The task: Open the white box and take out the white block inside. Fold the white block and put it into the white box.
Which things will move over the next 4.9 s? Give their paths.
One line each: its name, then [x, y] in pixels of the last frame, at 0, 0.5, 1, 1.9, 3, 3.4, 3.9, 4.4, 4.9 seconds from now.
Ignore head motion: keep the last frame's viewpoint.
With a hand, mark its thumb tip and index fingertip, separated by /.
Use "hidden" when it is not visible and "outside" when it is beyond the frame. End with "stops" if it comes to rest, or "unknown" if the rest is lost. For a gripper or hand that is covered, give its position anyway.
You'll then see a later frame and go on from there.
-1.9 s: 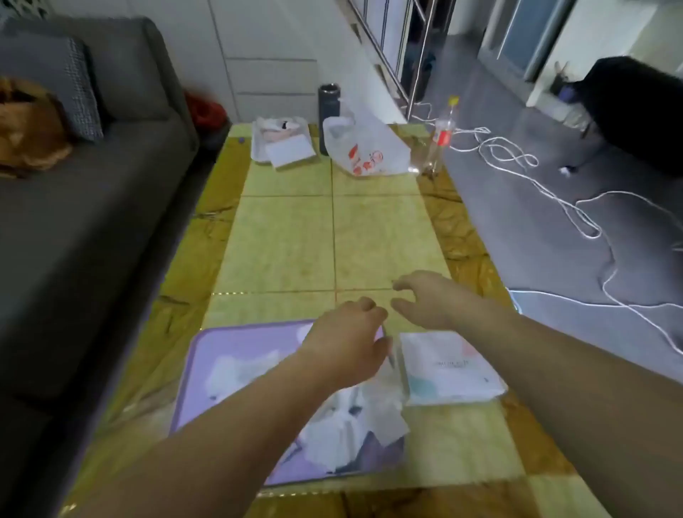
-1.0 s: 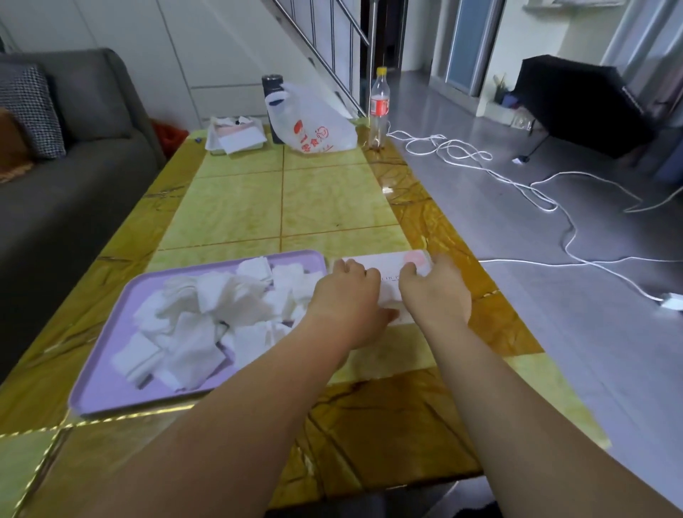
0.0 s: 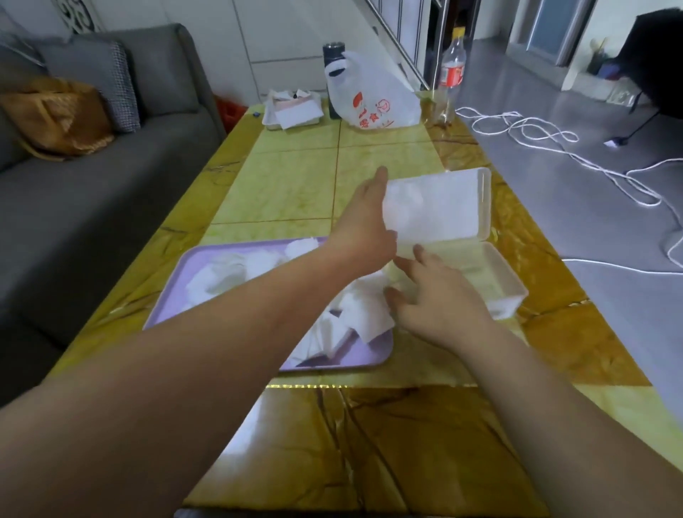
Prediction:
white cotton pad: [368, 310] [371, 318] [359, 312] [331, 279] [344, 312] [338, 302] [331, 295] [339, 287] [339, 289]
left hand: [391, 234]/[382, 171] [367, 316]/[352, 294] [352, 305]/[342, 286] [305, 285]/[306, 276] [321, 294]/[326, 282] [313, 279]/[323, 272] [316, 291]/[317, 280] [311, 286]/[312, 274] [325, 290]/[319, 270]
right hand: [387, 289]/[393, 255] [395, 271]/[397, 264] [374, 276]/[366, 269] [344, 294]/[345, 298] [351, 312]/[360, 302] [347, 305]/[331, 276] [333, 301]/[329, 297] [323, 308]/[336, 265] [315, 319]/[335, 264]

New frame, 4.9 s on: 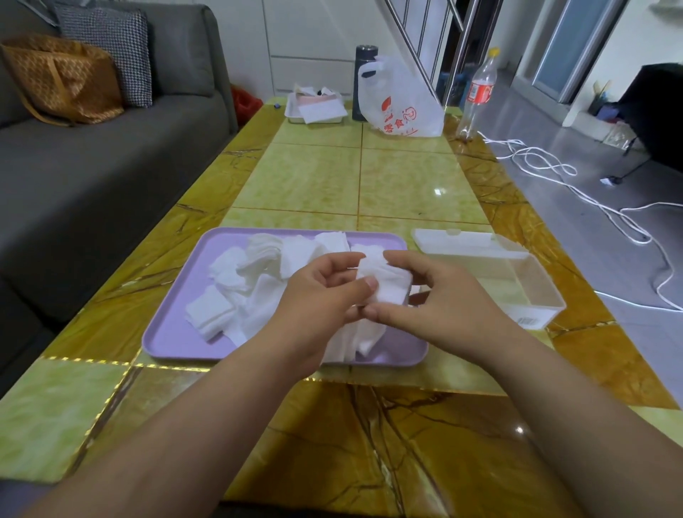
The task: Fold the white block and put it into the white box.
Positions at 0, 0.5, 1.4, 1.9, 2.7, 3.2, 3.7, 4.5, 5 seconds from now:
white cotton pad: [385, 283] [422, 256] [439, 282] stops
white cotton pad: [359, 339] [359, 339] [359, 339] [359, 339] [355, 316] [381, 282] [372, 280] [365, 288] [375, 286]
left hand: [372, 282]/[364, 261] [382, 278]/[386, 263] [426, 314]/[437, 286] [349, 296]/[359, 289] [362, 338]/[346, 302] [334, 296]/[330, 272] [345, 279]/[351, 272] [357, 279]/[348, 285] [375, 297]/[355, 294]
right hand: [365, 310]/[382, 258] [435, 251]/[436, 271] [451, 282]/[456, 307] [391, 286]/[391, 299] [366, 322]/[377, 311] [386, 292]/[384, 281] [398, 287]/[383, 276] [380, 313]/[360, 282] [374, 295]/[367, 272]

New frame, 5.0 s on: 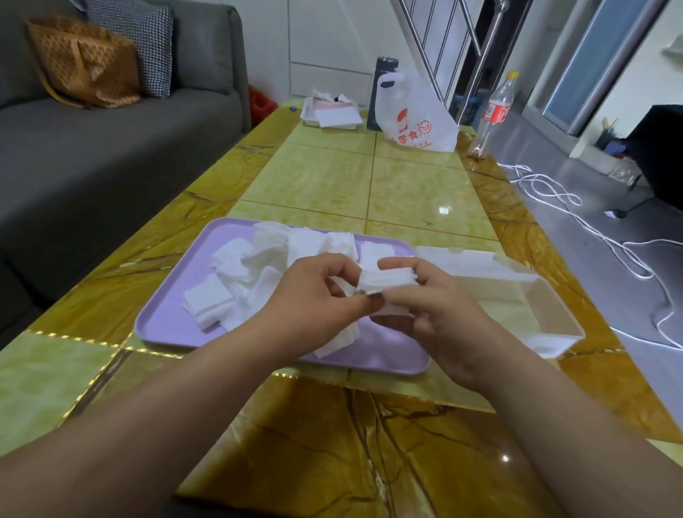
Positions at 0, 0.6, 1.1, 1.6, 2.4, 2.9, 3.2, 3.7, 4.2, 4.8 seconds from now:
white cotton pad: [386, 286] [394, 263] [505, 255] [477, 283] [469, 293] stops
white cotton pad: hidden hidden hidden hidden [343, 328] [343, 328] [342, 314] [343, 295] [375, 299] [371, 296]
white cotton pad: hidden hidden hidden hidden hidden [375, 317] [377, 314] [394, 296] hidden hidden
left hand: [384, 298]/[363, 294] [384, 265]/[388, 261] [450, 268]/[446, 252] [452, 296]/[455, 286] [354, 297]/[356, 291] [349, 327]/[349, 285] [344, 322]/[340, 301] [334, 296]/[354, 266] [365, 296]/[369, 277] [367, 288]/[356, 267]
right hand: [383, 297]/[377, 273] [386, 278]/[386, 257] [503, 246]/[513, 255] [471, 274]/[481, 293] [401, 296]/[390, 284] [378, 312]/[376, 282] [376, 321]/[387, 284] [402, 292]/[395, 284] [384, 287]/[377, 285] [387, 282]/[373, 287]

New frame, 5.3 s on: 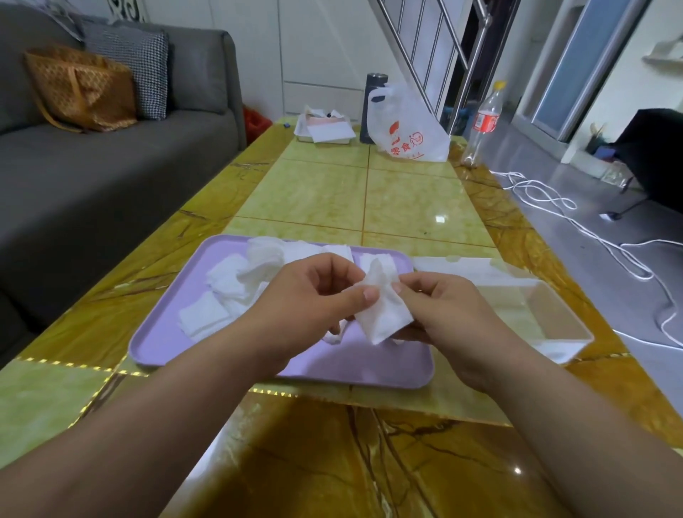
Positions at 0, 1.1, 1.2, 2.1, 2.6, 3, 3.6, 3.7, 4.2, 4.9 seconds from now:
white cotton pad: [383, 302] [377, 305] [378, 303] [384, 313] [385, 288] [428, 264] [521, 287] [511, 292] [500, 299] [500, 299]
left hand: [370, 294]/[363, 290] [366, 295]/[358, 290] [361, 293]/[357, 282] [372, 302]/[360, 282] [372, 285]/[373, 288] [415, 263]/[413, 258] [469, 309]/[469, 301] [471, 310]/[466, 304] [412, 306]/[416, 294] [399, 349]/[377, 336]
right hand: [392, 287]/[379, 293] [384, 291]/[375, 296] [393, 290]/[386, 293] [382, 316]/[373, 302] [384, 304]/[387, 255] [424, 267]/[413, 271] [498, 288]/[513, 293] [489, 280]/[502, 297] [491, 255]/[488, 275] [419, 318]/[408, 283]

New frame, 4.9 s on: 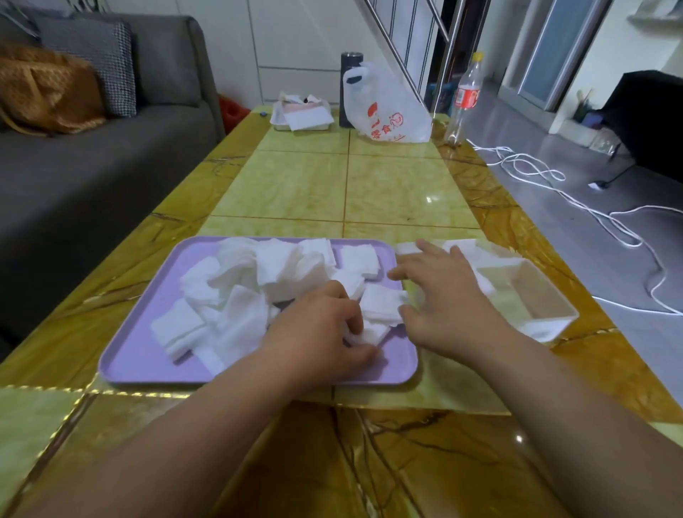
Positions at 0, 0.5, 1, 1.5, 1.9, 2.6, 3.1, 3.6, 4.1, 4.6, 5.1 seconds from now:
white cotton pad: [383, 303] [378, 322] [370, 302] [368, 288] [358, 297] [362, 297] [362, 299] [371, 296] [377, 279] [373, 290] [378, 283]
left hand: [381, 345]/[358, 333] [354, 337]/[344, 317] [355, 317]/[352, 290] [345, 281]/[345, 267] [337, 277]/[345, 275] [339, 277]/[345, 274] [348, 284]/[353, 282] [343, 292]/[350, 302] [338, 286]/[342, 289] [347, 272]/[368, 287] [344, 319]/[343, 309]
right hand: [401, 311]/[389, 275] [376, 322]/[368, 303] [380, 305]/[364, 257] [368, 328]/[364, 275] [371, 303]/[355, 284] [392, 288]/[372, 282] [383, 292]/[363, 286] [382, 289]/[380, 282] [393, 271]/[392, 264] [380, 285]/[384, 281] [385, 277]/[382, 285]

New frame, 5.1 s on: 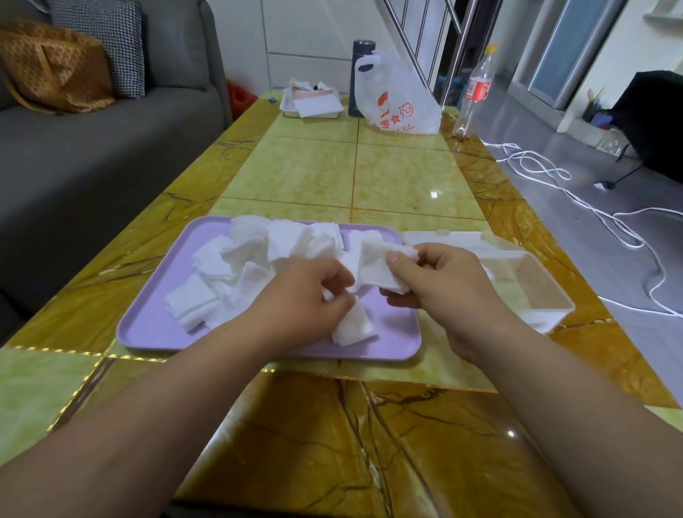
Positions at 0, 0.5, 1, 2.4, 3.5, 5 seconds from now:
white cotton pad: [384, 266] [393, 267] [378, 281] [423, 251] [493, 274] [490, 274]
white cotton pad: [352, 324] [349, 315] [361, 287] [419, 254] [492, 277] [488, 277]
left hand: [352, 297]/[351, 288] [349, 316]/[346, 300] [364, 287]/[361, 267] [407, 247]/[410, 251] [459, 284]/[456, 272] [348, 293]/[331, 241]
right hand: [394, 258]/[390, 266] [399, 262]/[399, 262] [379, 280]/[362, 273] [423, 253]/[415, 255] [504, 263]/[513, 285] [361, 271]/[366, 255]

